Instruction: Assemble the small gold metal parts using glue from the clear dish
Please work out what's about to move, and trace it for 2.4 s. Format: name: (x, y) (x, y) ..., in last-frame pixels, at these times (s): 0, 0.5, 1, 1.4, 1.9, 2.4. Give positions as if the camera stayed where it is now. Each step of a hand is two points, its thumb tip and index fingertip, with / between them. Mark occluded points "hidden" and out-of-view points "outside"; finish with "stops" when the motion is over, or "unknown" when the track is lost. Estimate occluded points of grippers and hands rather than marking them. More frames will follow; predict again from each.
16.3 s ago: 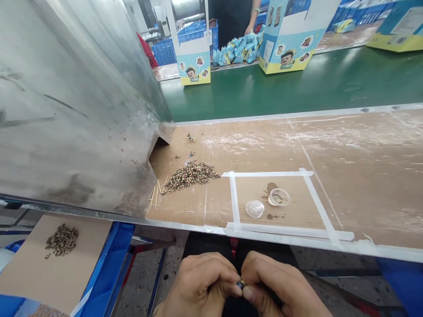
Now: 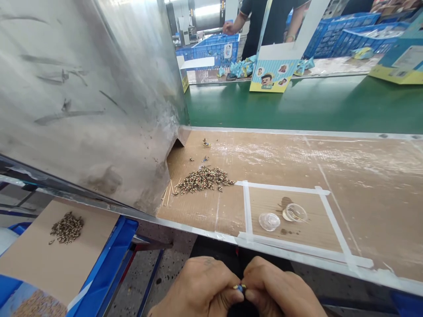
left hand: (246, 296)/(237, 300) (248, 295)/(239, 299) (248, 297)/(240, 303) (246, 294)/(239, 301) (245, 287)/(243, 299) (242, 286)/(244, 296)

